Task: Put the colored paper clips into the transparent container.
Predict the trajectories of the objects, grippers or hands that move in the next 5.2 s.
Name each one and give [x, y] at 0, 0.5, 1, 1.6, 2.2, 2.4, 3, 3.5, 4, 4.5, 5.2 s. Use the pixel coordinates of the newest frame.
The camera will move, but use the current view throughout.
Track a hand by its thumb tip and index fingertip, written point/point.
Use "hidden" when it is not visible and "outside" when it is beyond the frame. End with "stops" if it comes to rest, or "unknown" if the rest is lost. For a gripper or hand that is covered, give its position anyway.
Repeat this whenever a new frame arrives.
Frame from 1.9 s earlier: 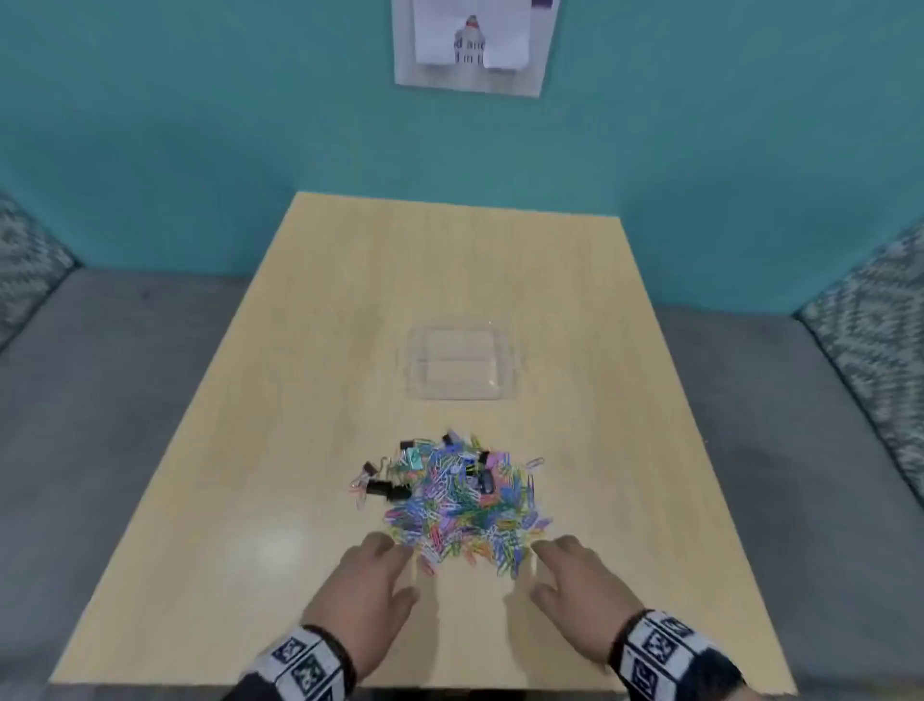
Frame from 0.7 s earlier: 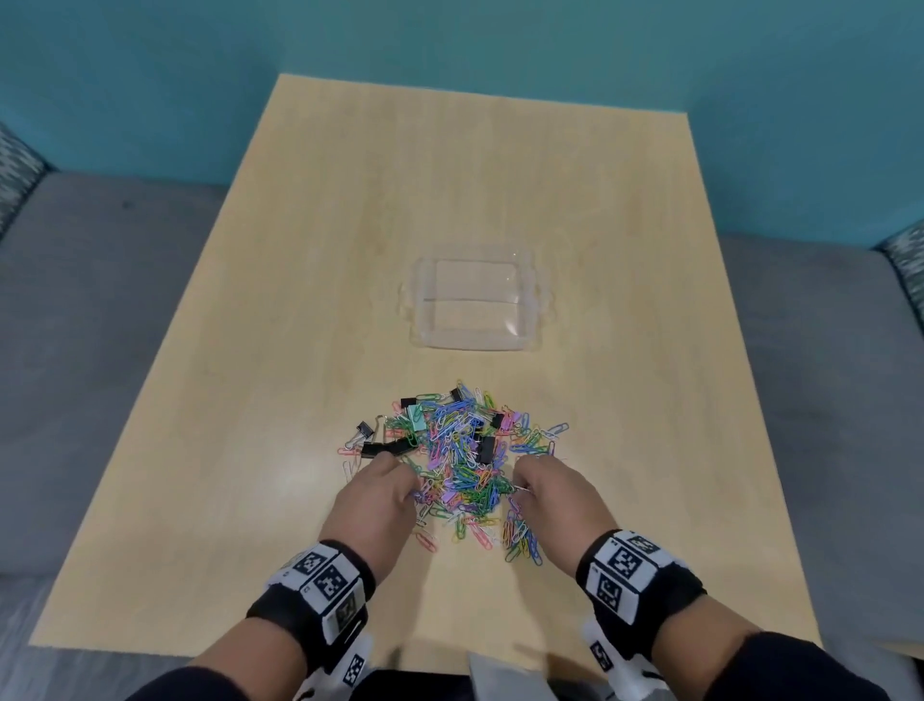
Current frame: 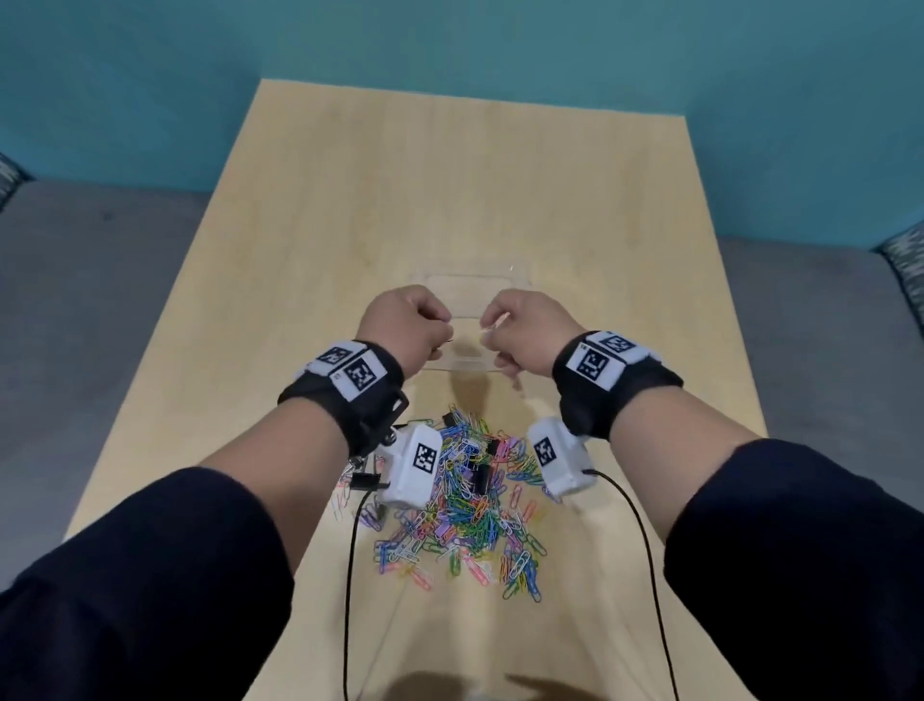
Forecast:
pile of colored paper clips: [465, 506] [465, 506] [452, 515] [454, 483] [457, 502] [460, 504] [462, 499] [453, 504] [449, 478] [451, 491] [455, 494]
left hand: [445, 332]/[448, 324] [314, 537]/[322, 513] [404, 589]/[386, 510] [426, 540]/[433, 501] [392, 530]/[395, 534] [402, 513]/[398, 511] [399, 337]/[407, 323] [410, 600]/[389, 525] [433, 535]/[431, 488] [390, 534]/[391, 534] [418, 352]/[420, 350]
right hand: [488, 338]/[484, 330] [566, 497]/[540, 451] [528, 588]/[538, 516] [510, 540]/[504, 525] [530, 526]/[529, 529] [534, 509]/[539, 509] [512, 326]/[514, 314] [519, 604]/[526, 518] [475, 540]/[475, 494] [517, 518]/[514, 521] [514, 360]/[520, 353]

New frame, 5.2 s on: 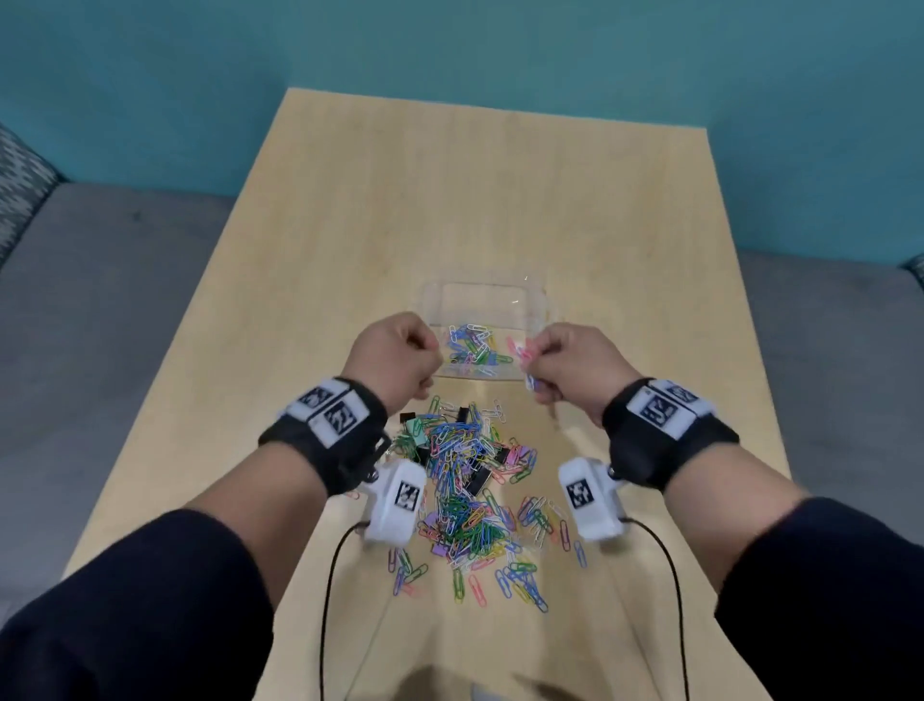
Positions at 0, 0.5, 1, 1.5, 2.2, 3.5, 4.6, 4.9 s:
left hand: [431, 361]/[433, 359] [344, 472]/[350, 472] [379, 583]/[391, 550] [426, 565]/[421, 491] [378, 541]/[401, 524] [387, 467]/[400, 458] [424, 598]/[413, 550] [464, 581]/[476, 521]
right hand: [526, 371]/[533, 365] [567, 466]/[541, 449] [555, 574]/[519, 526] [491, 583]/[499, 502] [534, 529]/[522, 528] [518, 481]/[508, 470] [498, 598]/[515, 523] [488, 578]/[475, 522]

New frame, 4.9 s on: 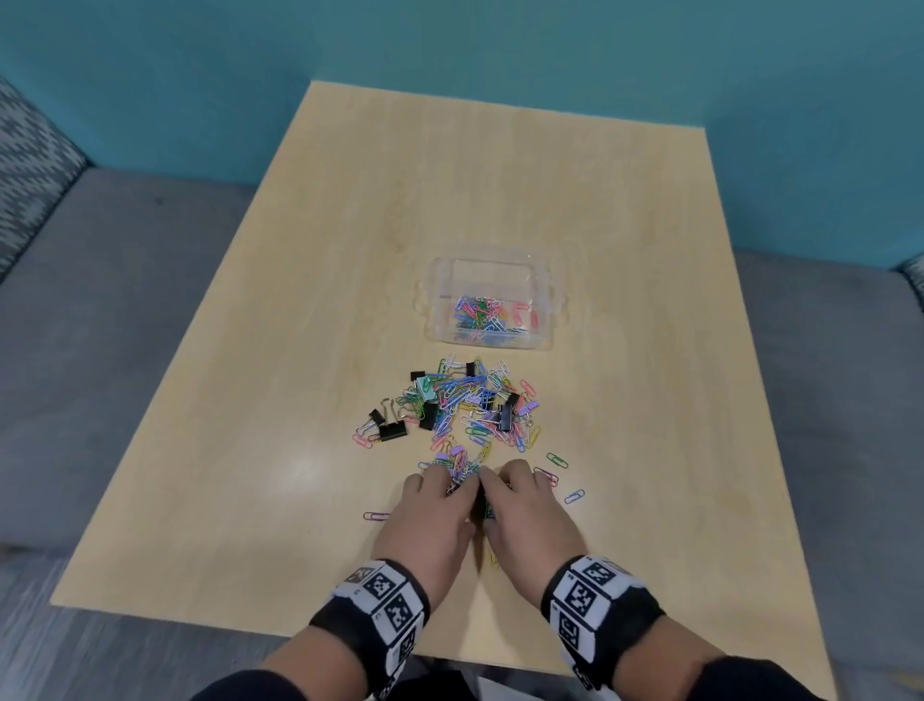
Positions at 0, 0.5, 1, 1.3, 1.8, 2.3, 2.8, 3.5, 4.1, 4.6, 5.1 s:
pile of colored paper clips: [471, 445] [474, 445] [482, 446] [482, 446] [482, 446] [473, 466] [470, 433] [473, 444] stops
left hand: [468, 521]/[481, 468] [426, 528]/[437, 517] [446, 398]/[452, 394] [479, 293]/[483, 288] [376, 513]/[381, 503] [433, 566]/[421, 494] [452, 511]/[481, 471] [436, 496]/[445, 498] [473, 283]/[477, 280] [435, 502]/[450, 496] [420, 591]/[431, 522]
right hand: [491, 521]/[480, 471] [542, 527]/[520, 504] [537, 401]/[538, 400] [519, 296]/[515, 293] [576, 485]/[557, 458] [528, 582]/[532, 498] [503, 509]/[492, 486] [529, 474]/[534, 477] [520, 297]/[527, 291] [578, 486]/[567, 457] [537, 596]/[532, 511]

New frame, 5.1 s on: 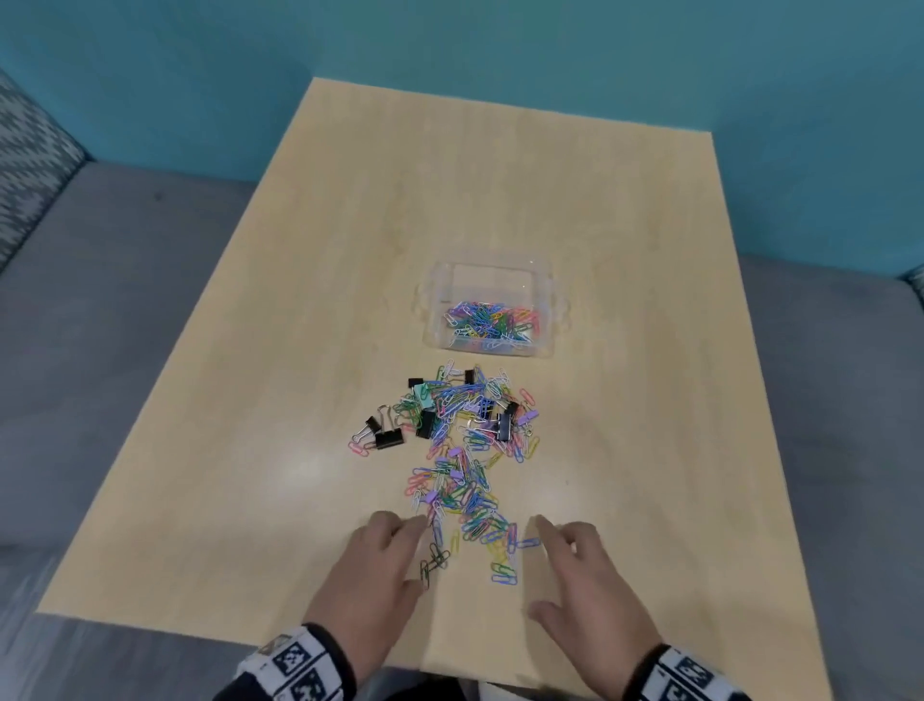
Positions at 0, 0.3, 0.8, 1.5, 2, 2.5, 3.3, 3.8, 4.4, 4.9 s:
pile of colored paper clips: [465, 463] [465, 439] [466, 439] [475, 438] [474, 448] [464, 446] [459, 448] stops
small purple binder clip: hidden hidden hidden hidden hidden hidden [407, 502] hidden hidden [381, 530]
left hand: [414, 604]/[426, 533] [464, 543]/[484, 477] [422, 534]/[449, 514] [446, 466]/[458, 465] [465, 282]/[477, 276] [419, 377]/[447, 368] [345, 457]/[355, 437] [406, 520]/[412, 491] [394, 509]/[408, 485] [398, 551]/[373, 533]
right hand: [533, 612]/[529, 524] [496, 540]/[488, 468] [520, 523]/[497, 499] [521, 460]/[522, 460] [517, 286]/[517, 283] [539, 419]/[503, 404] [535, 534]/[514, 483] [532, 519]/[514, 475] [508, 519]/[482, 476] [529, 538]/[498, 490]

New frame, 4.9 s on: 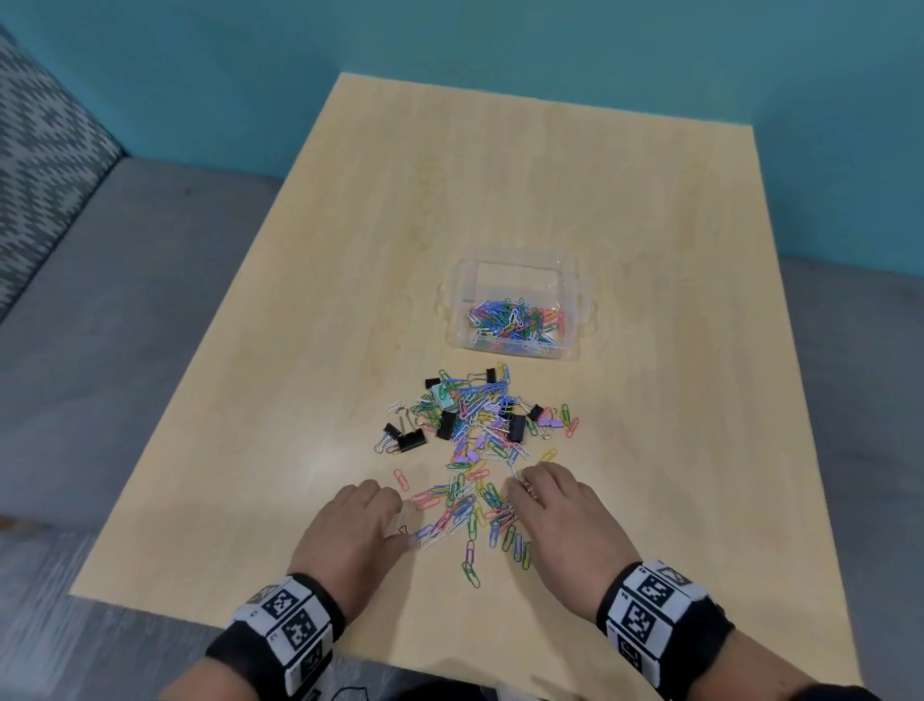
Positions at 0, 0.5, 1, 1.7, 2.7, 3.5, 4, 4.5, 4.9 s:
pile of colored paper clips: [476, 457] [473, 460] [473, 460] [476, 458] [475, 460] [474, 467] [465, 480] [457, 483] [463, 492]
small purple binder clip: [400, 532] [368, 550] [388, 485] [376, 472] stops
mint green binder clip: [443, 396] [443, 396] [443, 396] [443, 396] [443, 396] [443, 396] [443, 396] [445, 422] [455, 441]
left hand: [416, 553]/[392, 534] [361, 528]/[335, 531] [366, 496]/[382, 484] [441, 526]/[420, 471] [386, 524]/[424, 497] [441, 522]/[449, 485] [426, 488]/[434, 453] [413, 497]/[422, 463] [420, 511]/[430, 472]
right hand: [550, 547]/[519, 496] [552, 548]/[517, 496] [550, 547]/[516, 491] [545, 552]/[517, 495] [524, 532]/[502, 490] [505, 519]/[487, 473] [489, 475]/[465, 427] [490, 473]/[456, 417] [509, 511]/[478, 461]

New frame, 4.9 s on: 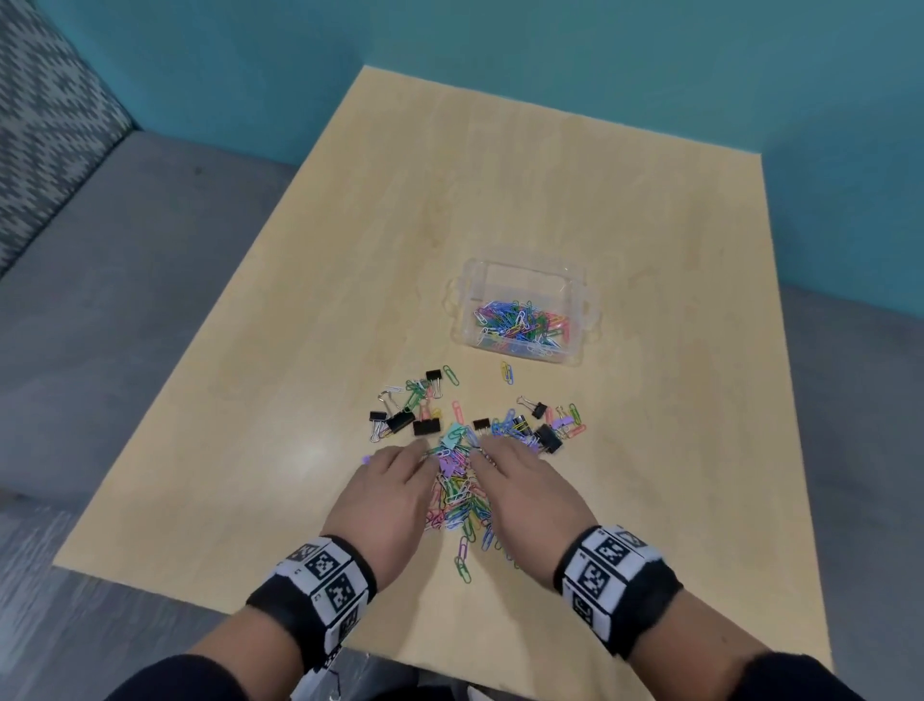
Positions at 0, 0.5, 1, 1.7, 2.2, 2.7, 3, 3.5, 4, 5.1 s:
pile of colored paper clips: [458, 489] [465, 471] [484, 501] [483, 477] [480, 498] [480, 498] [480, 498] [480, 498] [486, 498] [488, 482]
left hand: [416, 503]/[428, 466] [425, 543]/[456, 493] [463, 591]/[460, 505] [441, 528]/[454, 525] [481, 401]/[486, 401] [472, 329]/[481, 318] [446, 486]/[459, 475] [424, 553]/[439, 536] [427, 545]/[433, 499] [475, 493]/[472, 490]
right hand: [505, 508]/[477, 457] [506, 538]/[481, 497] [506, 558]/[523, 486] [552, 552]/[525, 527] [559, 417]/[558, 412] [580, 341]/[567, 338] [504, 424]/[495, 376] [470, 436]/[474, 396] [572, 546]/[549, 516] [541, 495]/[539, 507]

